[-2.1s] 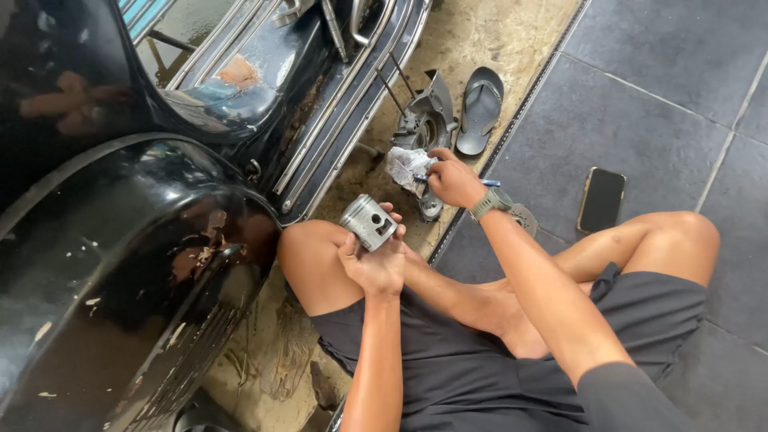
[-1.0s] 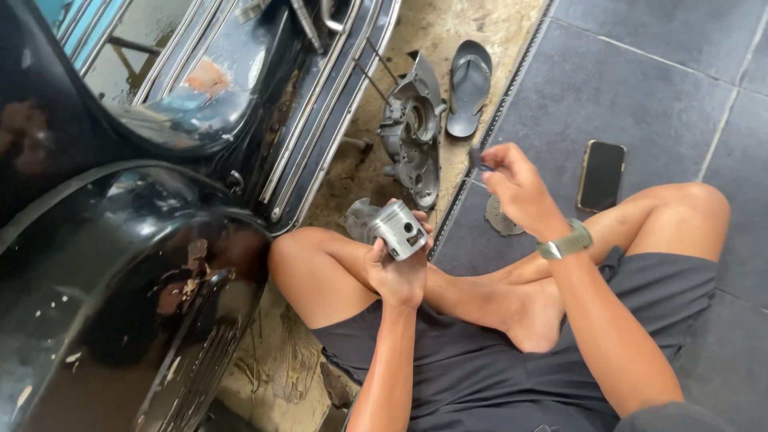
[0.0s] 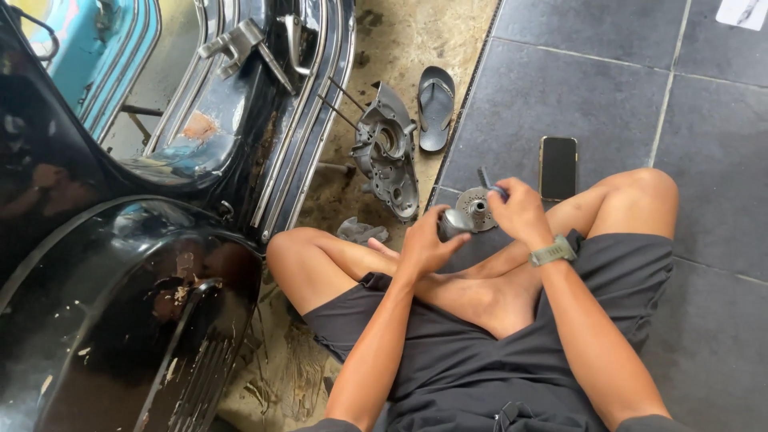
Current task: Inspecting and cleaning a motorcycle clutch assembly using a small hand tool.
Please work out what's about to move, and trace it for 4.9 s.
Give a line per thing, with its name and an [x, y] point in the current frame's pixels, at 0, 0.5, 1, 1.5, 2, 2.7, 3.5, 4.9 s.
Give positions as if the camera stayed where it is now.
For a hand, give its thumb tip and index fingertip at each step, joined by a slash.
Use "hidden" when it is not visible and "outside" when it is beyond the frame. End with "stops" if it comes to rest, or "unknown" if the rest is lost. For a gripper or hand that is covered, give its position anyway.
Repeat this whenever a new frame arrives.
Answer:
blue-handled wire brush: [494, 188] [470, 202] [483, 188] [450, 220] [478, 213] [484, 211] [499, 200] [506, 212]
round metal clutch hub with holes: [478, 209] [468, 207] [480, 193] [453, 226] stops
toothed metal clutch ring plate: [476, 210] [467, 207] [478, 194] [452, 228] [449, 232] [450, 231] [442, 222] [450, 183]
left hand: [468, 239]/[447, 209] [456, 246]/[439, 218] [459, 234]/[427, 202] [429, 224]/[427, 215] [427, 226]/[425, 215] [458, 265]/[440, 199] [456, 247]/[424, 182] [429, 196]/[421, 182]
right hand: [491, 194]/[497, 188] [469, 211]/[479, 199] [479, 199]/[493, 190] [445, 233]/[458, 218] [477, 220]/[476, 208] [477, 216]/[479, 208] [491, 201]/[491, 195] [489, 212]/[484, 208]

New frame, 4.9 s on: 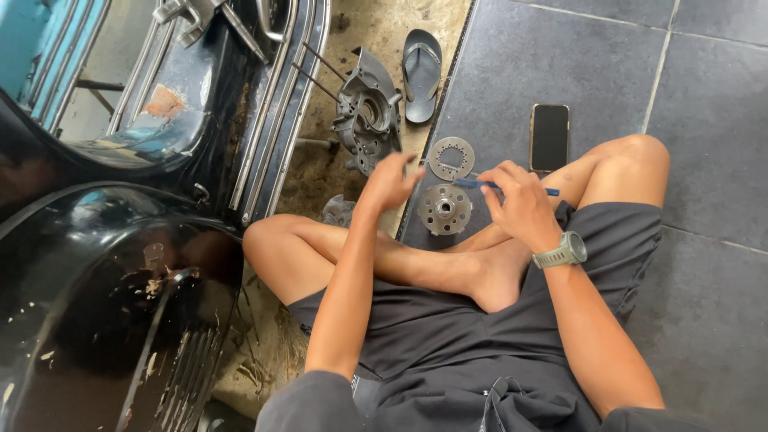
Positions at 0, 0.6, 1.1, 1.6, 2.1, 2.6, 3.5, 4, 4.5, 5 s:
blue-handled wire brush: [504, 187] [481, 184] [479, 186] [480, 182] [471, 184] [479, 180] [480, 180] [465, 181] [476, 179] [475, 178]
left hand: [422, 172]/[414, 156] [423, 205]/[419, 193] [421, 204]/[419, 191] [419, 203]/[417, 190] [421, 202]/[420, 189] [422, 203]/[417, 189] stops
right hand: [485, 188]/[481, 183] [459, 193]/[455, 190] [457, 193]/[454, 191] [459, 189]/[456, 188] [451, 191]/[447, 190] [456, 187]/[453, 187] [458, 187]/[454, 188] [443, 188]/[440, 189] [453, 184]/[450, 184] [452, 185]/[449, 186]

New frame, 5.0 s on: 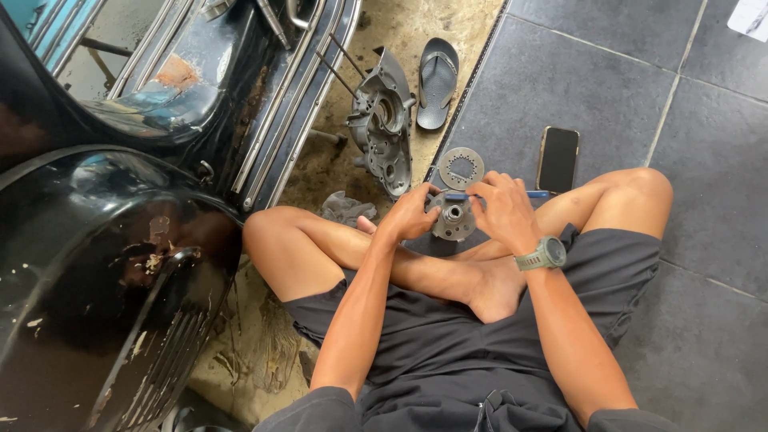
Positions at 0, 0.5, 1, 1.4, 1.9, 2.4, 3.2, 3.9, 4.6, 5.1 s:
blue-handled wire brush: [497, 196] [490, 197] [495, 191] [486, 194] [489, 195] [478, 216] [476, 226] [501, 201] [518, 204] [505, 210]
round metal clutch hub with holes: [454, 216] [454, 213] [452, 207] [437, 212] [436, 216] [435, 220] [436, 220] [444, 224] [450, 230] [452, 231]
left hand: [440, 208]/[438, 193] [440, 211]/[439, 194] [436, 195]/[440, 179] [406, 192]/[418, 186] [399, 198]/[432, 194] [390, 193]/[447, 179] [396, 198]/[450, 179] [402, 204]/[458, 185] [413, 212]/[469, 189] [415, 206]/[475, 194]
right hand: [473, 200]/[471, 200] [468, 201]/[464, 200] [472, 193]/[464, 185] [457, 197]/[451, 195] [464, 198]/[457, 196] [472, 221]/[466, 205] [490, 237]/[473, 222] [519, 207]/[537, 184] [561, 188]/[549, 193] [521, 202]/[521, 197]

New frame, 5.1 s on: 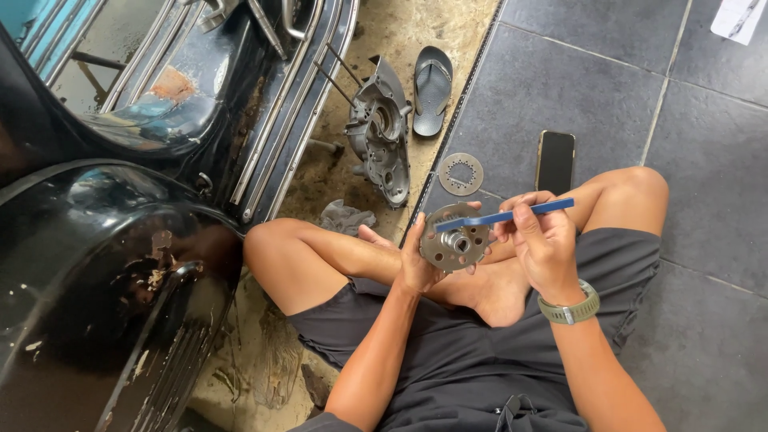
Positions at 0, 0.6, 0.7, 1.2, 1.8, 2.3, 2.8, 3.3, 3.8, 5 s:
blue-handled wire brush: [505, 216] [502, 218] [509, 215] [511, 215] [518, 214] [510, 219] [511, 219] [502, 220] [500, 220] [491, 228]
left hand: [417, 214]/[474, 201] [417, 210]/[475, 202] [416, 212]/[475, 205] [417, 212]/[475, 206] [419, 212]/[477, 210] [422, 214]/[480, 214] [422, 212]/[480, 214] [417, 210]/[478, 213] [421, 210]/[477, 212] [428, 209]/[471, 222]
right hand: [521, 207]/[521, 203] [513, 206]/[514, 208] [522, 201]/[523, 203] [523, 201]/[526, 199] [533, 197]/[534, 196] [521, 203]/[527, 188] [523, 203]/[526, 187] [512, 210]/[514, 203] [508, 210]/[510, 211] [501, 218]/[502, 221]

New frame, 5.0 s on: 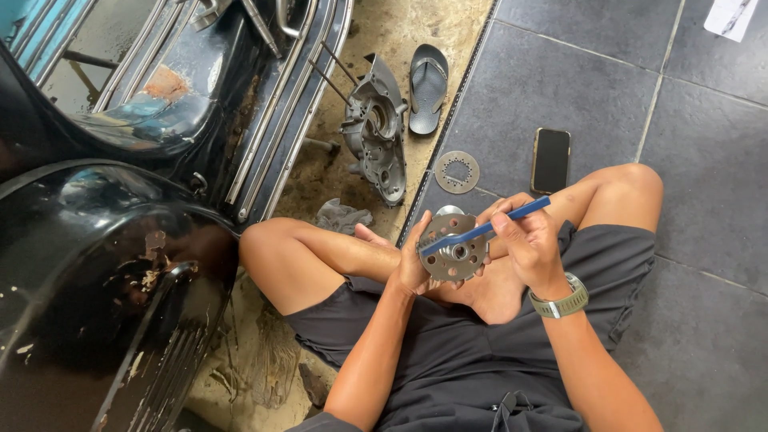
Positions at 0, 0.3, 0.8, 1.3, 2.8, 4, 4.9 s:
blue-handled wire brush: [486, 227] [486, 229] [502, 217] [487, 231] [498, 220] [499, 212] [502, 208]
left hand: [423, 208]/[467, 221] [427, 210]/[460, 227] [429, 208]/[472, 237] [435, 210]/[469, 236] [433, 211]/[469, 235] [414, 202]/[460, 217] [413, 208]/[466, 218]
right hand: [496, 216]/[498, 220] [502, 216]/[499, 221] [515, 206]/[514, 209] [496, 218]/[497, 217] [506, 209]/[502, 205] [513, 201]/[512, 200] [519, 199]/[517, 200]

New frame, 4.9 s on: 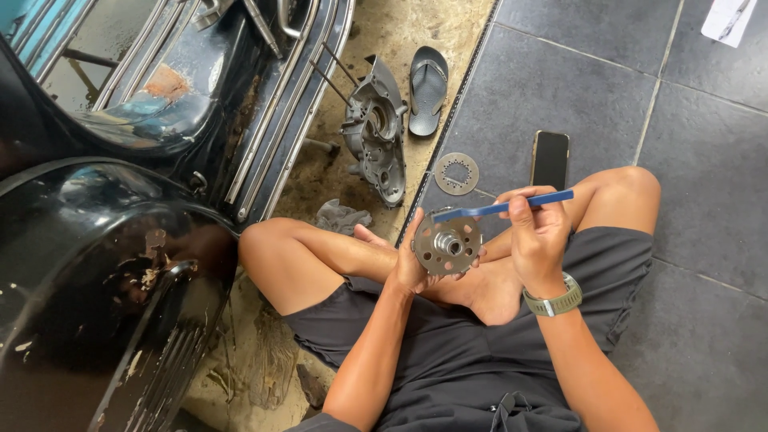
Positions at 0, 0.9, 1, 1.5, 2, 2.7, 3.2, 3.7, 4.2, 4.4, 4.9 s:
blue-handled wire brush: [503, 208] [481, 214] [492, 210] [504, 204] [490, 210] [497, 205] [480, 214] [472, 208] [397, 211] [378, 215] [375, 211]
round metal clutch hub with holes: [448, 242] [446, 241] [445, 243] [448, 243] [448, 244] [441, 242] [440, 240] [431, 244] [378, 264] [359, 272] [356, 273]
left hand: [413, 207]/[466, 217] [410, 203]/[458, 220] [410, 202]/[463, 222] [411, 203]/[472, 221] [412, 198]/[472, 224] [404, 202]/[465, 218] [403, 202]/[454, 221] [387, 209]/[445, 217] [336, 240]/[397, 225] [313, 257]/[371, 232] [310, 258]/[364, 231]
right hand: [519, 199]/[518, 200] [495, 204]/[496, 205] [506, 200]/[506, 201] [518, 194]/[515, 197] [500, 203]/[501, 205] [511, 195]/[508, 198] [492, 205]/[492, 207] [485, 197]/[487, 198] [404, 196]/[408, 199] [384, 206]/[387, 200] [380, 204]/[383, 197]

